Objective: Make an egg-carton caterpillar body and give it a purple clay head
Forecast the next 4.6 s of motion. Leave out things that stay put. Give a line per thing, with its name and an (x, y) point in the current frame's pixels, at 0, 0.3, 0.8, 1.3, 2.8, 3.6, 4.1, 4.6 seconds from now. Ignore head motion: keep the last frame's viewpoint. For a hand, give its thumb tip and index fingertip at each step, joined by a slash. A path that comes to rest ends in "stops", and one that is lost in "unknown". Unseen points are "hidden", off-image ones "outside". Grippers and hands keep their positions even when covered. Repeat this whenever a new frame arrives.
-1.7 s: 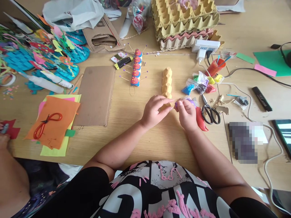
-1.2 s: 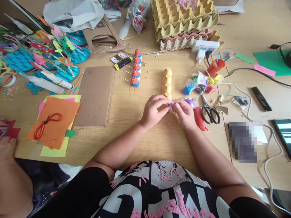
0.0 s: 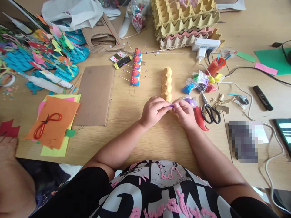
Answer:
left hand: (172, 107)/(172, 105) (173, 109)/(174, 102) (172, 107)/(173, 104) (171, 105)/(171, 104) (170, 102)/(170, 102) (164, 103)/(165, 101) (165, 102)/(166, 101) (167, 108)/(167, 101)
right hand: (174, 103)/(173, 110) (172, 104)/(172, 109) (172, 104)/(172, 112) (174, 103)/(176, 109) (171, 103)/(171, 107) (169, 104)/(172, 108) (167, 104)/(170, 103) (174, 98)/(172, 101)

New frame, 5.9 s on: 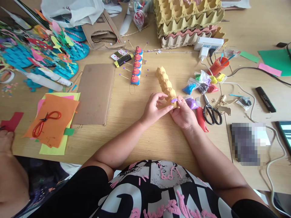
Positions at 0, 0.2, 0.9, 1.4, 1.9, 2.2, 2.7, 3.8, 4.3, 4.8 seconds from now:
yellow egg-carton strip: (166, 86) (170, 83) (174, 77) (173, 76) (171, 77) (170, 78) (170, 79) (171, 78) (171, 79) (171, 82)
left hand: (173, 105)/(166, 98) (171, 99)/(163, 99) (170, 98)/(163, 95) (169, 99)/(162, 95) (170, 99)/(163, 92) (170, 100)/(162, 91) (170, 99)/(161, 94) (168, 99)/(164, 92) (167, 97)/(165, 92) (169, 100)/(163, 89)
right hand: (177, 98)/(178, 102) (178, 98)/(179, 101) (175, 101)/(179, 101) stops

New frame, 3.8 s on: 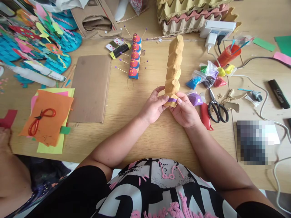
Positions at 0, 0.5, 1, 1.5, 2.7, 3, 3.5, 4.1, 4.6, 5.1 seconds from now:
yellow egg-carton strip: (174, 70) (174, 71) (173, 74) (173, 72) (174, 68) (174, 64) (173, 67) (178, 58) (179, 58) (174, 62)
left hand: (170, 95)/(165, 86) (168, 93)/(166, 86) (171, 95)/(165, 83) (171, 96)/(166, 82) (170, 94)/(163, 81) (171, 95)/(165, 82) (170, 94)/(166, 83) (173, 97)/(165, 81) (173, 99)/(168, 84) (173, 101)/(166, 82)
right hand: (177, 98)/(178, 95) (178, 97)/(177, 93) (177, 97)/(177, 93) (177, 99)/(178, 94) (173, 101)/(175, 93) (172, 101)/(175, 94) (172, 102)/(175, 93) (173, 102)/(176, 95) (175, 102)/(177, 97) (177, 101)/(175, 93)

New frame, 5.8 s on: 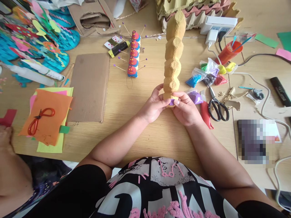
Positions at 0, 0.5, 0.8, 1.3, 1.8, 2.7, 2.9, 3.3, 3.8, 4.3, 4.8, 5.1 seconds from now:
yellow egg-carton strip: (173, 59) (170, 59) (171, 59) (170, 60) (168, 60) (169, 60) (169, 61) (170, 67) (168, 70) stops
piece of purple clay: (172, 102) (171, 103) (172, 103) (170, 102) (170, 101) (171, 101) (170, 101) (171, 98) stops
left hand: (172, 98)/(168, 83) (172, 97)/(168, 86) (171, 96)/(168, 85) (170, 95)/(167, 83) (169, 94)/(167, 83) (172, 97)/(166, 80) (171, 96)/(165, 80) (168, 91)/(167, 80) stops

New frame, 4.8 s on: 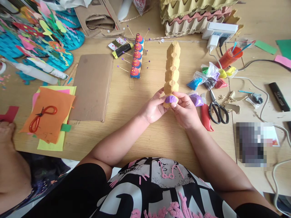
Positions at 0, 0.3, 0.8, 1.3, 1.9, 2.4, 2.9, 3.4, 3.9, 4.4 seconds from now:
yellow egg-carton strip: (172, 73) (171, 74) (172, 74) (169, 76) (171, 76) (171, 74) (171, 75) (168, 71) stops
left hand: (170, 95)/(169, 83) (170, 93)/(168, 84) (175, 99)/(168, 83) (176, 102)/(169, 85) (174, 97)/(168, 81) (176, 101)/(169, 82) (172, 96)/(171, 83) stops
right hand: (171, 103)/(173, 94) (175, 100)/(174, 93) (175, 99)/(176, 94) (176, 99)/(176, 94) (178, 99)/(179, 93) (178, 100)/(178, 94) (178, 99)/(178, 93) (171, 103)/(175, 93) stops

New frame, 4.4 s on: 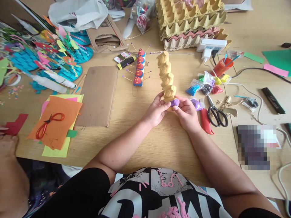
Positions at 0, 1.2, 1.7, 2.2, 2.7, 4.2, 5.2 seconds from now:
yellow egg-carton strip: (167, 79) (178, 75) (175, 77) stops
piece of purple clay: (175, 103) (173, 108) (176, 105) (176, 106) (172, 108) stops
left hand: (172, 102)/(168, 91) (173, 102)/(168, 92) (175, 105)/(169, 88) (173, 103)/(170, 89) (171, 103)/(169, 95) (171, 103)/(171, 96) (171, 104)/(171, 97)
right hand: (173, 107)/(175, 98) (178, 103)/(178, 102) (181, 102)/(181, 101) (181, 102)/(180, 102) (177, 105)/(177, 103) (179, 104)/(178, 103) (177, 105)/(178, 103)

